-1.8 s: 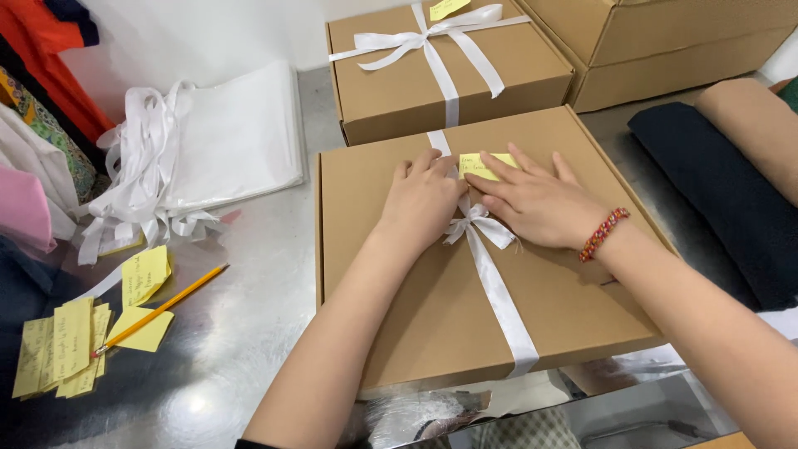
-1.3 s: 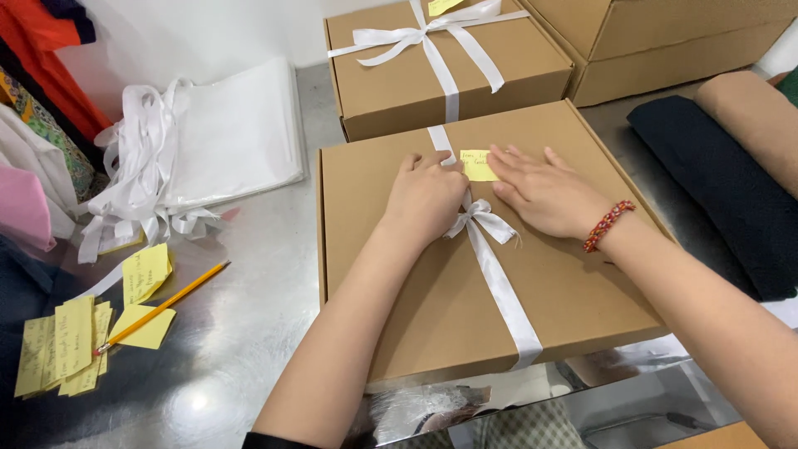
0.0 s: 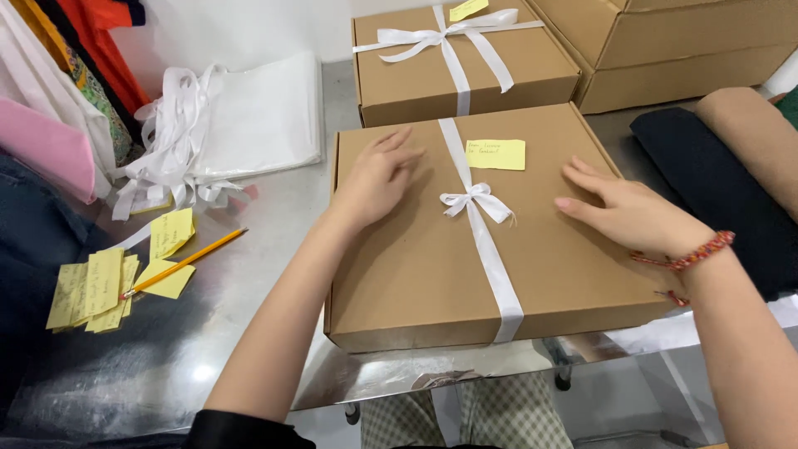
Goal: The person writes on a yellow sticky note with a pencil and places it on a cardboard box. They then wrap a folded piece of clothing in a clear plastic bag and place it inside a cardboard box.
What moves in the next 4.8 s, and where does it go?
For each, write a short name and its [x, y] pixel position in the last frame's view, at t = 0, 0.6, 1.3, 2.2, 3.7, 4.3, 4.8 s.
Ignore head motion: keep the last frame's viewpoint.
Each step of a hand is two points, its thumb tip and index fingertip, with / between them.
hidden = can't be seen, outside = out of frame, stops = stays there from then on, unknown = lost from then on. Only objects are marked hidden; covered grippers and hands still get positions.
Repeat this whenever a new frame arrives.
cardboard box with white ribbon and yellow note: [489, 224] [495, 219] [491, 55] [481, 25] [488, 31] stops
clear plastic zip bag: [256, 115] [256, 115] [256, 115] [256, 115] [256, 115] [264, 113] [295, 139]
left hand: [401, 166]/[425, 152] [329, 261]/[358, 267] [225, 112]/[271, 83] [399, 60]/[353, 14] [285, 156]/[268, 137] [273, 147]/[282, 134] [362, 178]/[364, 171]
right hand: [560, 204]/[564, 168] [667, 264]/[643, 248] [749, 79]/[718, 51] outside/[595, 3] [411, 178]/[427, 160] [407, 180]/[416, 162] [366, 147]/[360, 140]

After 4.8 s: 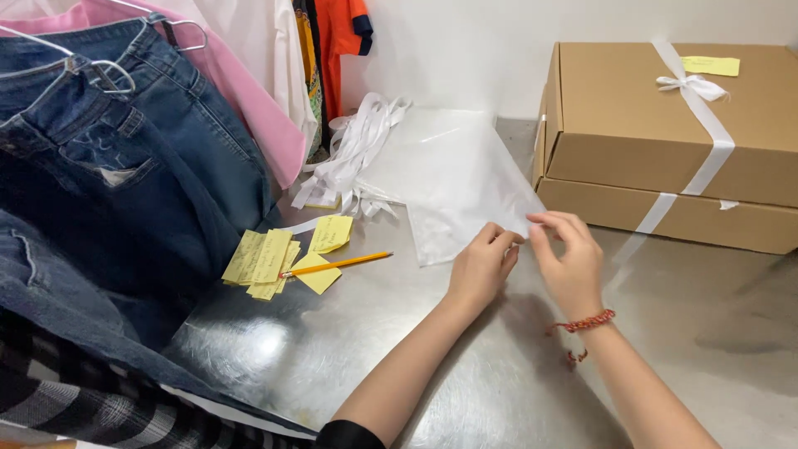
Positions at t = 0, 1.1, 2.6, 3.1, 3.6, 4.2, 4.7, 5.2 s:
clear plastic zip bag: [459, 193] [476, 167] [487, 299] [475, 316] [471, 300] [483, 301] [481, 305] [472, 322]
left hand: [514, 252]/[518, 247] [494, 208]/[489, 212] [480, 418]/[475, 386] [462, 409]/[457, 428] [395, 385]/[393, 389] [513, 393]/[489, 394] [505, 394]/[515, 380] [461, 362]/[478, 354]
right hand: [533, 226]/[528, 218] [470, 235]/[486, 219] [494, 365]/[487, 414] [477, 389]/[484, 426] [592, 305]/[597, 329] [651, 297]/[655, 327] [690, 296]/[666, 323] [515, 426]/[492, 374]

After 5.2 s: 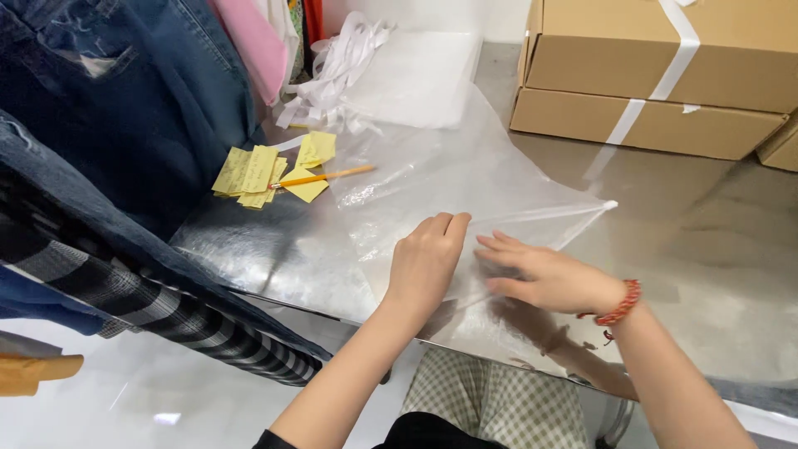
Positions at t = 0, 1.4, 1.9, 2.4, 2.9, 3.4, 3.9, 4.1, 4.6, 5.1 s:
clear plastic zip bag: [455, 200] [477, 173] [465, 172] [459, 176] [455, 184] [463, 175] [461, 175] [483, 189] [488, 194] [495, 183]
rolled tan garment: hidden outside outside outside [709, 261] [712, 253] [695, 235] [698, 219] [646, 295] [562, 191]
left hand: [444, 236]/[459, 227] [471, 229]/[519, 202] [484, 228]/[526, 202] [517, 222]/[527, 206] [527, 215]/[534, 199] [533, 218]/[542, 220] [466, 248]/[509, 209] [520, 271]/[531, 195] [507, 255]/[557, 201] [510, 248]/[569, 208]
right hand: [489, 287]/[472, 252] [741, 263]/[737, 240] outside outside [693, 299]/[731, 268] [672, 261]/[713, 243] [672, 247]/[688, 249] [686, 242]/[694, 231] [603, 290]/[614, 287] [553, 172]/[548, 167]

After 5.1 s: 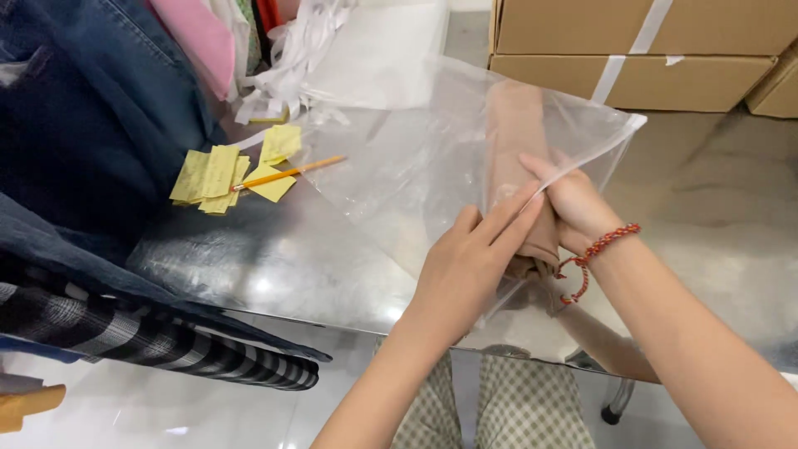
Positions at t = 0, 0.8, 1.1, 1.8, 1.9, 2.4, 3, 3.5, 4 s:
clear plastic zip bag: [455, 175] [464, 181] [476, 183] [430, 182] [451, 185] [415, 180] [391, 158] [396, 176] [410, 191]
rolled tan garment: [521, 181] [427, 148] [430, 157] [404, 166] [407, 164] [383, 148] [334, 94] [339, 102] [339, 102]
left hand: [479, 244]/[535, 196] [433, 236]/[405, 197] [379, 220]/[343, 199] [355, 204]/[322, 178] [447, 278]/[401, 194] [405, 225]/[407, 207] [382, 244]/[402, 206] [372, 216]/[371, 186] [345, 184]/[345, 168]
right hand: [520, 156]/[516, 150] [421, 148]/[446, 114] [436, 154]/[438, 136] [428, 187]/[414, 150] [441, 189]/[416, 147] [407, 137]/[384, 128] [343, 88]/[325, 78] [413, 170]/[419, 111] [520, 273]/[512, 262]

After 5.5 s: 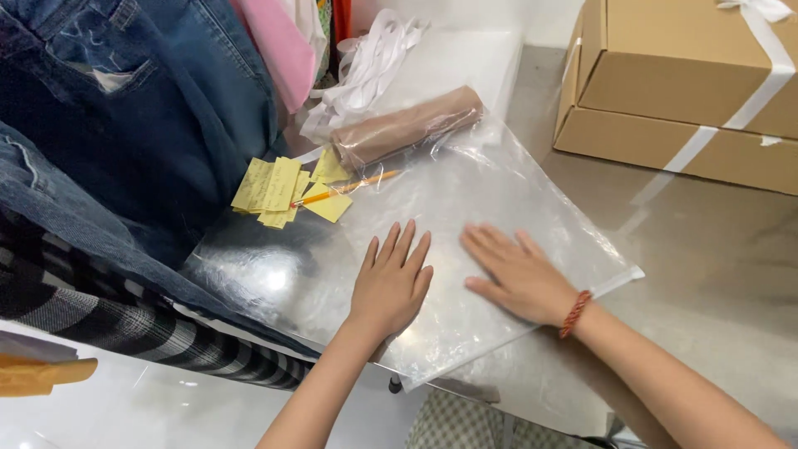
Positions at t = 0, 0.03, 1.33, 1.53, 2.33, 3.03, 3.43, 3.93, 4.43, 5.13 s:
clear plastic zip bag: [474, 237] [474, 237] [451, 234] [451, 238] [466, 231] [464, 222] [469, 236] [455, 223] [407, 112] [500, 147]
rolled tan garment: [407, 127] [407, 127] [407, 127] [407, 127] [407, 127] [407, 127] [407, 127] [400, 132] [395, 112] [498, 161]
left hand: [431, 266]/[423, 235] [432, 270]/[423, 238] [616, 238]/[604, 247] [617, 235]/[603, 246] [566, 271]/[551, 286] [347, 284]/[351, 307] [348, 235]/[328, 229] [326, 206]/[334, 206] [273, 52]/[284, 68] [345, 132]/[347, 149]
right hand: [467, 279]/[463, 238] [484, 274]/[481, 232] [618, 241]/[610, 242] [617, 239]/[608, 239] [635, 224]/[629, 236] [624, 207]/[608, 233] [544, 176]/[537, 184] [531, 150]/[535, 156] [529, 29]/[524, 42] [668, 126]/[680, 143]

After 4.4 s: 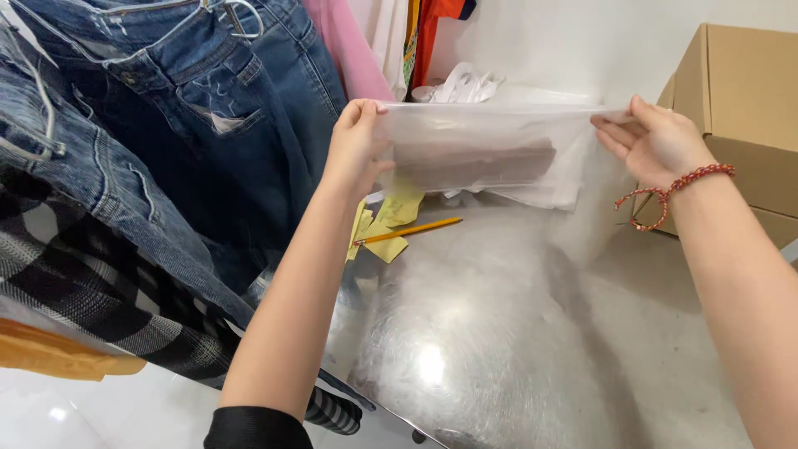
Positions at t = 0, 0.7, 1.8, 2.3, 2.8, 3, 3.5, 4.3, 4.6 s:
clear plastic zip bag: [493, 168] [599, 222] [583, 343] [592, 354] [590, 389] [585, 388] [585, 366] [583, 355] [584, 358]
rolled tan garment: [474, 162] [586, 230] [570, 275] [595, 288] [588, 344] [581, 356] [580, 344] [579, 330] [583, 335]
left hand: [371, 101]/[380, 117] [437, 189]/[436, 206] [461, 257]/[462, 272] [484, 261]/[469, 279] [494, 287]/[490, 305] [489, 299]/[479, 309] [464, 254]/[484, 267] [472, 246]/[475, 263] [472, 257]/[484, 269]
right hand: [632, 97]/[626, 110] outside [723, 287]/[704, 292] [722, 289]/[694, 294] [729, 320]/[689, 346] [696, 340]/[701, 355] [742, 314]/[721, 319] [744, 323]/[725, 339] [732, 344]/[715, 372]

